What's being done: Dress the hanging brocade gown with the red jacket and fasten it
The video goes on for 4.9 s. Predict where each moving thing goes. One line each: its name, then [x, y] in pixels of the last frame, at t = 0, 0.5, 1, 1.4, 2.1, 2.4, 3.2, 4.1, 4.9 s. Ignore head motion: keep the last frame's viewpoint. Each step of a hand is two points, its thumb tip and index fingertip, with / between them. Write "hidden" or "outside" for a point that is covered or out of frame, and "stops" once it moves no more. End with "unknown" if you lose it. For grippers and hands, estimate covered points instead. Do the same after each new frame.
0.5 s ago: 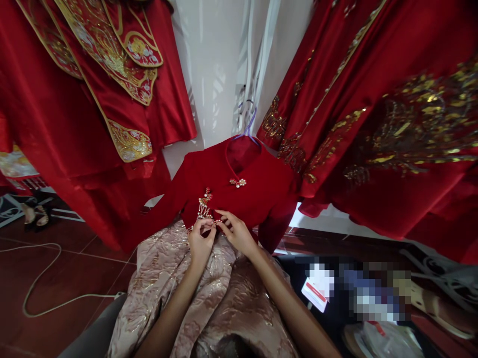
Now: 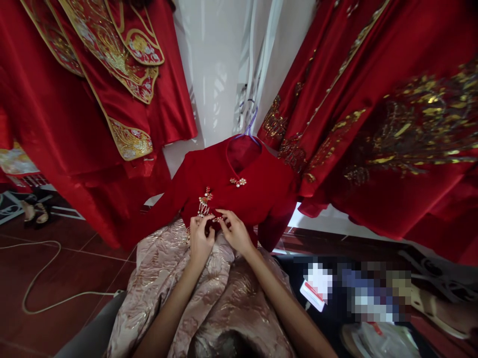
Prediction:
left hand: [211, 227]/[214, 217] [211, 224]/[214, 215] [213, 225]/[215, 220] [214, 227]/[215, 221] [210, 226]/[212, 222] [215, 227]/[213, 220] [215, 226]/[214, 224] [210, 199]/[213, 198] [241, 187]/[242, 182]
right hand: [221, 222]/[217, 211] [221, 222]/[218, 213] [220, 222]/[218, 212] [220, 222]/[218, 214] [231, 214]/[228, 212] [223, 223]/[221, 217] [221, 224]/[220, 220] [233, 235]/[229, 230] [246, 247]/[241, 242]

